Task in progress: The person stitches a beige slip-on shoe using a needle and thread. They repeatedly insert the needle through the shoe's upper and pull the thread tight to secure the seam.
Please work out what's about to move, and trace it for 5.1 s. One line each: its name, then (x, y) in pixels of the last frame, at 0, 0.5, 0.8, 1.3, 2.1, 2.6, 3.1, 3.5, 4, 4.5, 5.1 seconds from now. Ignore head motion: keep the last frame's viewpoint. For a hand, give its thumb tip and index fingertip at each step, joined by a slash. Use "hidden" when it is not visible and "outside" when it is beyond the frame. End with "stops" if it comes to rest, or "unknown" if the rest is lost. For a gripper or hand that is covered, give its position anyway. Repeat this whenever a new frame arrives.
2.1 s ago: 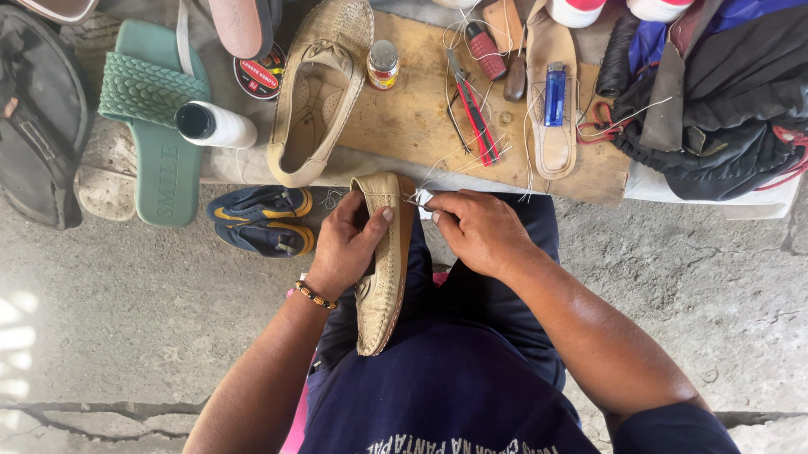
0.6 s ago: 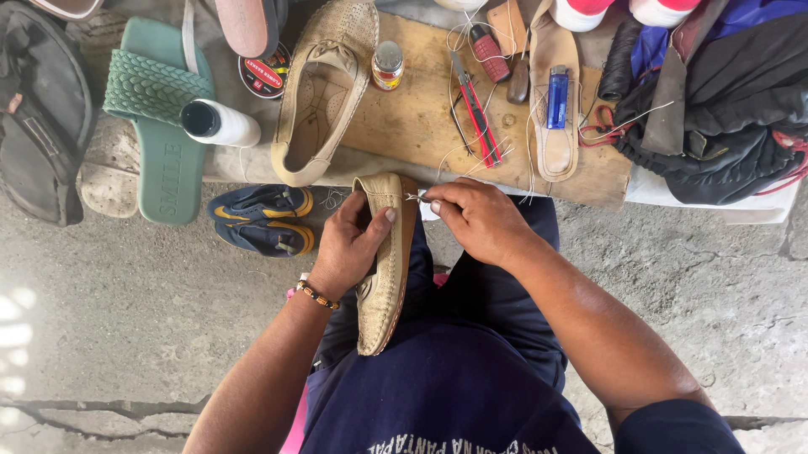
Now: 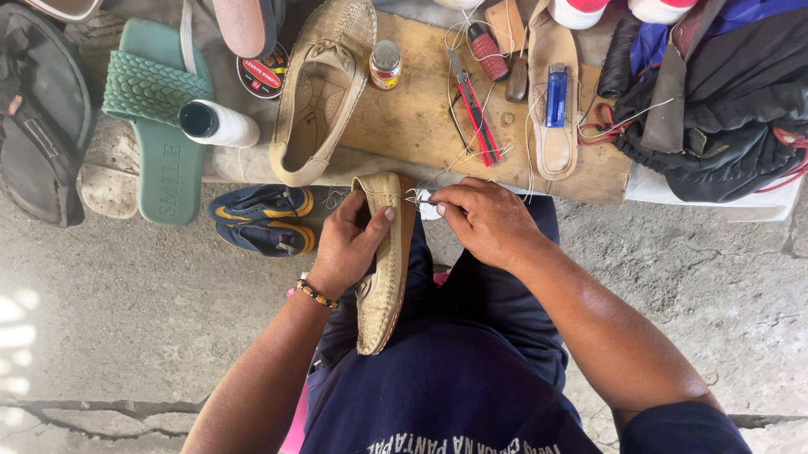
wooden-handled stitching awl: (436, 203) (659, 168) hidden hidden hidden (470, 279) (453, 225) (435, 226) (436, 223) (435, 220) (420, 214)
left hand: (390, 205)/(379, 214) (390, 210)/(369, 224) (388, 205)/(378, 217) (392, 212)/(374, 225) (366, 214)/(356, 221) (404, 226)/(393, 228) (402, 231)/(395, 217) (401, 231)/(396, 216) (399, 233)/(396, 217) (403, 231)/(401, 222) (410, 228)/(401, 225)
right hand: (439, 205)/(431, 201) (691, 156)/(702, 84) (426, 207)/(423, 181) (404, 204)/(427, 193) (395, 209)/(419, 190) (453, 279)/(442, 272) (453, 242)/(439, 208) (449, 238)/(431, 216) (456, 239)/(436, 217) (459, 233)/(434, 218) (445, 221)/(419, 215)

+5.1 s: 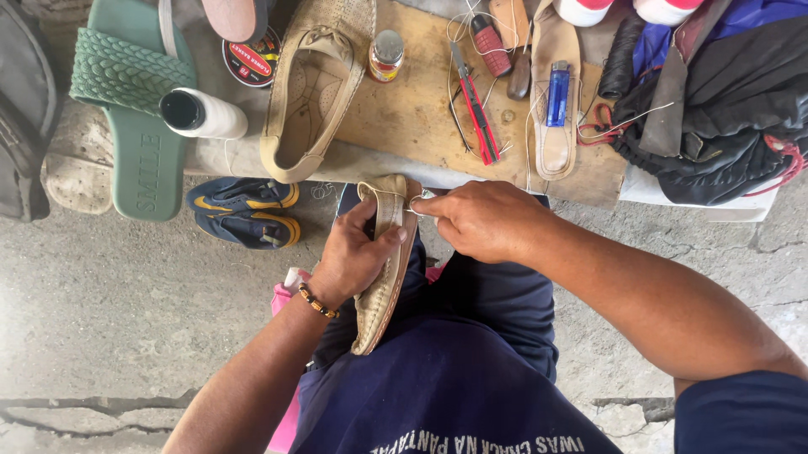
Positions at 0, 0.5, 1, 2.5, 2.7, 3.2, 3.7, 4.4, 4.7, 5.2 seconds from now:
wooden-handled stitching awl: (418, 212) (432, 212) hidden hidden hidden (436, 206) stops
white stitching thread: (417, 197) (361, 219) (394, 194) (327, 215) (382, 198) (413, 202) stops
left hand: (407, 226)/(397, 223) (339, 231)/(340, 227) (380, 217)/(392, 205) (272, 229)/(270, 214) (333, 222)/(316, 199) (400, 235)/(369, 187) stops
right hand: (444, 220)/(416, 212) (447, 220)/(441, 213) (418, 221)/(435, 219) (389, 245)/(414, 237) (425, 219)/(425, 212) (447, 212)/(436, 204) (436, 213)/(426, 204) (445, 214)/(436, 206) stops

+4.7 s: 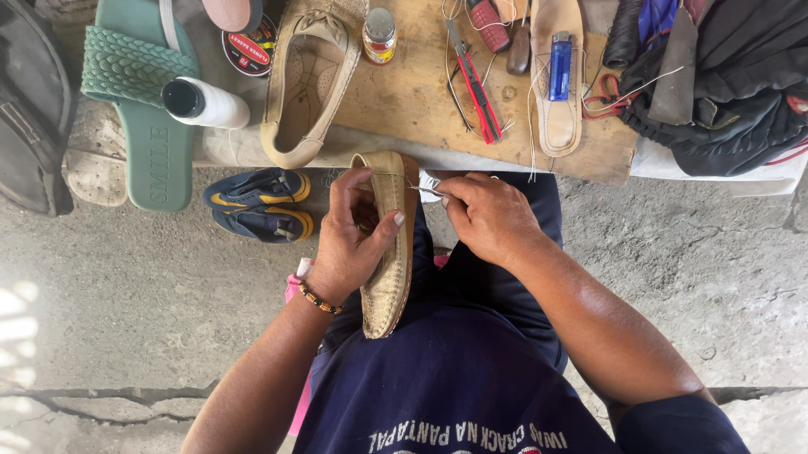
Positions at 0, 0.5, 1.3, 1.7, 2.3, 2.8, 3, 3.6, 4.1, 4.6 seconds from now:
wooden-handled stitching awl: (438, 193) (437, 194) (438, 192) (438, 191) (438, 185) (439, 190) (438, 190) (442, 191) (448, 179) (444, 182)
left hand: (397, 215)/(367, 173) (398, 213)/(367, 172) (397, 213)/(368, 172) (390, 204)/(371, 177) (400, 208)/(385, 201) (398, 211)/(385, 202) stops
right hand: (446, 197)/(437, 190) (445, 198)/(435, 190) (444, 197)/(436, 190) (443, 195)/(434, 187) (444, 190)/(433, 180) (448, 193)/(440, 189) (447, 193)/(436, 188) (451, 194)/(441, 188) (450, 187)/(444, 170) (452, 190)/(446, 182)

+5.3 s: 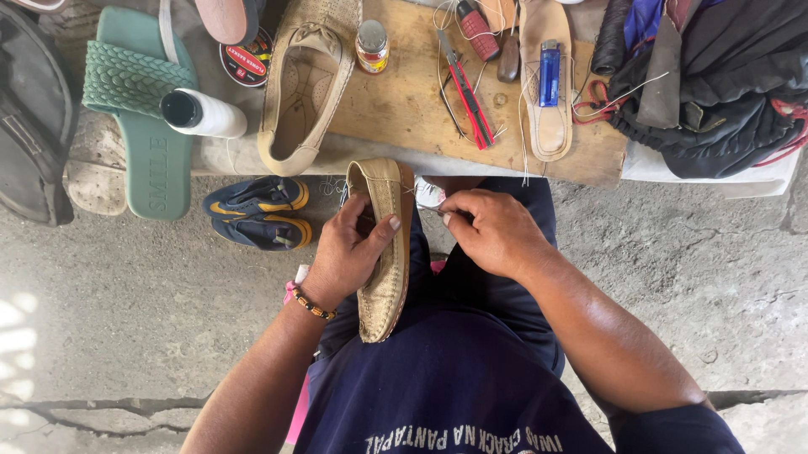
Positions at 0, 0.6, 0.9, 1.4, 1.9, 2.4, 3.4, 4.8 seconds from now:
wooden-handled stitching awl: (442, 212) (441, 195) (442, 195) (438, 205) (438, 196) (437, 198) (438, 195) (445, 198)
right hand: (446, 213)/(438, 208) (444, 198)/(436, 195) (437, 199)/(428, 195) (433, 205)/(426, 200) (432, 197)/(423, 190) (436, 200)/(428, 195) (441, 198)/(431, 193) (445, 206)/(436, 204)

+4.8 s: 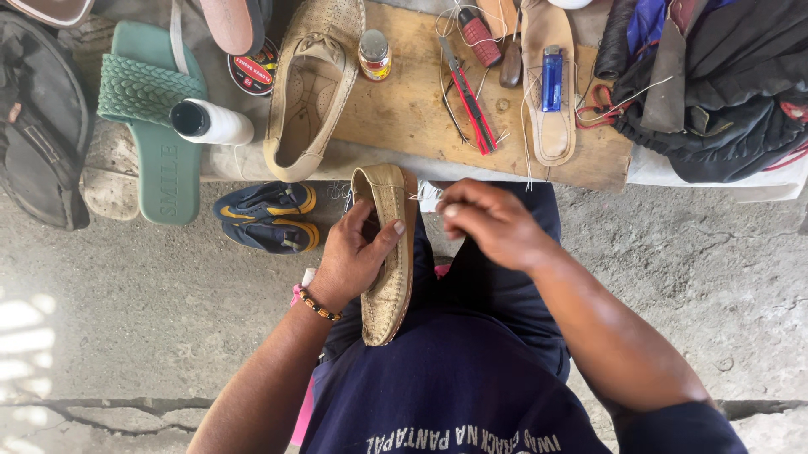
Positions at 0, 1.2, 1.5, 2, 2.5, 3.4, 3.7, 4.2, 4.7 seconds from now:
wooden-handled stitching awl: (447, 203) hidden hidden hidden (474, 273) (430, 222) (430, 223) (425, 217) (421, 215)
white stitching thread: (415, 197) (421, 202) (419, 202) (360, 215) (427, 228) (401, 203) stops
left hand: (401, 223)/(383, 223) (379, 208)/(377, 226) (349, 210)/(327, 234) (325, 220)/(318, 243) (399, 232)/(394, 227) (395, 231)/(383, 227) (395, 231)/(386, 223) stops
right hand: (447, 211)/(439, 209) (394, 219)/(426, 209) (388, 219)/(423, 211) (399, 217)/(427, 204) (454, 267)/(447, 253) (443, 238)/(422, 213) (444, 235)/(422, 215) (449, 232)/(425, 212) (451, 229)/(427, 212)

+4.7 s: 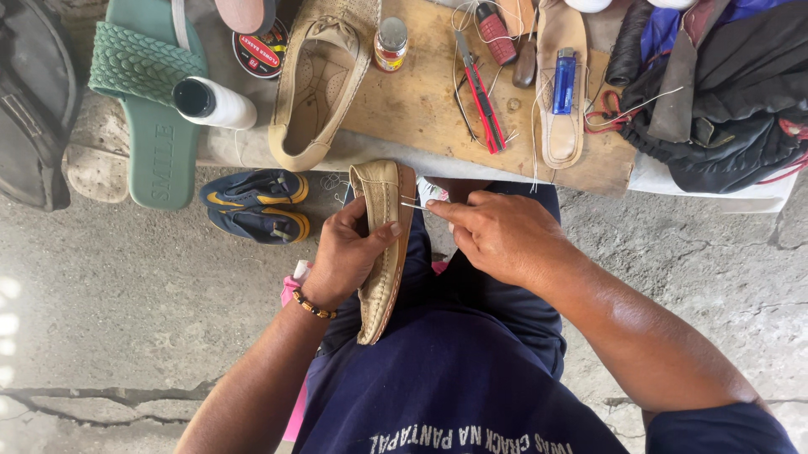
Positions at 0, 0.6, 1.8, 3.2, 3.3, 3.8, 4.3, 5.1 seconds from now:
white stitching thread: (408, 198) (408, 198) (357, 207) (438, 201) (420, 194) (382, 185) (418, 202) (416, 200)
left hand: (398, 225)/(390, 213) (402, 222)/(394, 212) (331, 217)/(333, 215) (378, 215)/(378, 214) (355, 215)/(350, 226) (330, 216)/(321, 202) (365, 219)/(368, 210) (377, 215)/(382, 203)
right hand: (458, 226)/(434, 207) (453, 224)/(430, 206) (439, 211)/(430, 203) (390, 233)/(423, 225) (393, 230)/(422, 222) (446, 200)/(434, 193) (453, 206)/(440, 202) (444, 211)/(435, 204)

